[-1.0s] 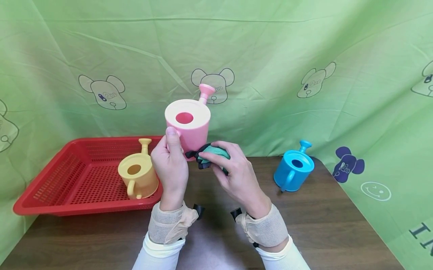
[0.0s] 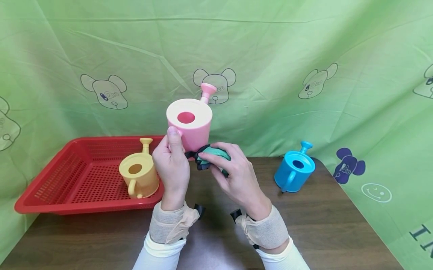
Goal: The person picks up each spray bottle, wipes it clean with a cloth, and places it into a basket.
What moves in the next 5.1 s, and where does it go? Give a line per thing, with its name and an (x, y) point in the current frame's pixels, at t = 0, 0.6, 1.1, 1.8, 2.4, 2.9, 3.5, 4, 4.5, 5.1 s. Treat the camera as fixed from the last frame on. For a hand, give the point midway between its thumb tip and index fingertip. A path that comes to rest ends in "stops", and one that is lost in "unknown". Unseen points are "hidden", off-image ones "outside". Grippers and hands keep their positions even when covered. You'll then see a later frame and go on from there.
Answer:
pink watering can: (190, 127) (193, 129) (195, 130) (197, 130) (199, 131) (202, 131) stops
green cloth with black trim: (212, 156) (215, 153) (217, 151) (220, 149) (223, 147) (226, 146) (227, 145) (225, 147) stops
left hand: (182, 140) (184, 141) (186, 142) (189, 143) (190, 143) (194, 143) (194, 143) (193, 142) (198, 142) (198, 144)
right hand: (209, 161) (212, 158) (214, 155) (217, 153) (219, 151) (223, 149) (224, 149) (221, 151) stops

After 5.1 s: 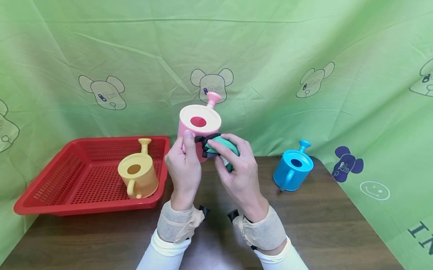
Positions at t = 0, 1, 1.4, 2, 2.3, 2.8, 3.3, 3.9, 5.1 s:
pink watering can: (200, 132) (195, 130) (194, 130) (193, 129) (192, 129) (191, 129) (186, 127) (180, 129) (182, 131)
green cloth with black trim: (219, 147) (212, 151) (210, 152) (209, 153) (208, 154) (207, 155) (203, 157) (207, 155) (217, 152)
left hand: (196, 143) (191, 142) (190, 142) (189, 142) (188, 142) (186, 143) (179, 141) (165, 139) (161, 144)
right hand: (216, 150) (208, 155) (206, 156) (205, 158) (203, 159) (203, 161) (201, 163) (204, 160) (216, 153)

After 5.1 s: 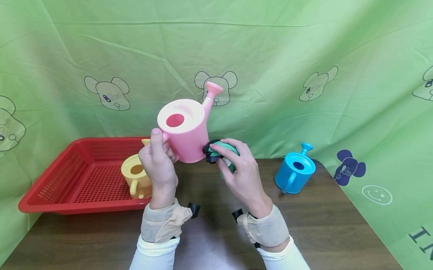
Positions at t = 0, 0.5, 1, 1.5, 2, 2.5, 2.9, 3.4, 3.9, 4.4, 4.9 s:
pink watering can: (185, 130) (191, 135) (196, 138) (203, 140) (206, 141) (209, 142) (213, 144) (215, 145) (214, 145) (207, 144) (209, 146)
green cloth with black trim: (220, 151) (229, 151) (233, 152) (238, 150) (241, 149) (246, 147) (251, 145) (256, 142) (260, 140) (263, 139) (265, 144)
left hand: (164, 143) (168, 143) (171, 145) (179, 146) (183, 148) (186, 149) (190, 150) (192, 151) (190, 151) (181, 148) (177, 148)
right hand: (218, 153) (224, 150) (230, 146) (236, 143) (241, 141) (245, 138) (251, 136) (259, 133) (265, 132) (277, 130) (281, 129)

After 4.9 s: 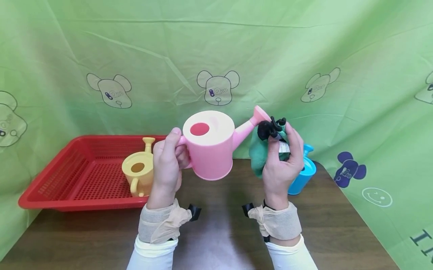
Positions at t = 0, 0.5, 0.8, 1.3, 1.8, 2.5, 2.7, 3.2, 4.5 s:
pink watering can: (210, 145) (212, 146) (212, 146) (209, 147) (210, 152) (206, 153) (206, 152) (210, 158) (204, 153)
green cloth with black trim: (267, 143) (260, 146) (259, 147) (258, 150) (257, 153) (248, 160) (246, 159) (250, 151) (263, 148)
right hand: (283, 129) (278, 129) (277, 128) (275, 129) (272, 134) (251, 142) (251, 142) (258, 143) (281, 131)

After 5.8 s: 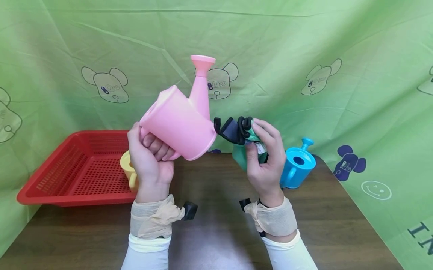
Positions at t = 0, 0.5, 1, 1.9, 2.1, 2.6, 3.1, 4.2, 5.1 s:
pink watering can: (179, 124) (178, 120) (181, 121) (190, 122) (188, 122) (182, 120) (174, 120) (179, 119) (189, 121)
green cloth with black trim: (244, 137) (227, 142) (226, 145) (241, 138) (239, 139) (231, 144) (223, 148) (225, 149) (236, 147)
left hand: (146, 135) (153, 136) (157, 138) (166, 140) (166, 140) (161, 143) (157, 147) (156, 143) (163, 141)
right hand: (256, 132) (233, 154) (222, 154) (241, 137) (240, 137) (231, 138) (219, 147) (222, 149) (236, 142)

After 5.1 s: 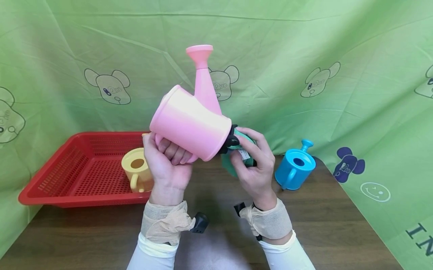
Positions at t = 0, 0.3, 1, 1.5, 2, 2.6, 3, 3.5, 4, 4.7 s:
pink watering can: (191, 122) (197, 125) (197, 132) (201, 136) (199, 132) (203, 136) (208, 140) (209, 143) stops
green cloth with black trim: (237, 148) (245, 142) (254, 139) (243, 141) (239, 145) (241, 145) (245, 142) (243, 141) (238, 143) (236, 147)
left hand: (165, 142) (169, 143) (171, 138) (180, 142) (191, 147) (203, 153) (211, 157) (214, 158) (210, 155) (204, 149)
right hand: (237, 143) (249, 137) (265, 133) (248, 138) (238, 141) (242, 137) (246, 136) (243, 138) (236, 145) (236, 153)

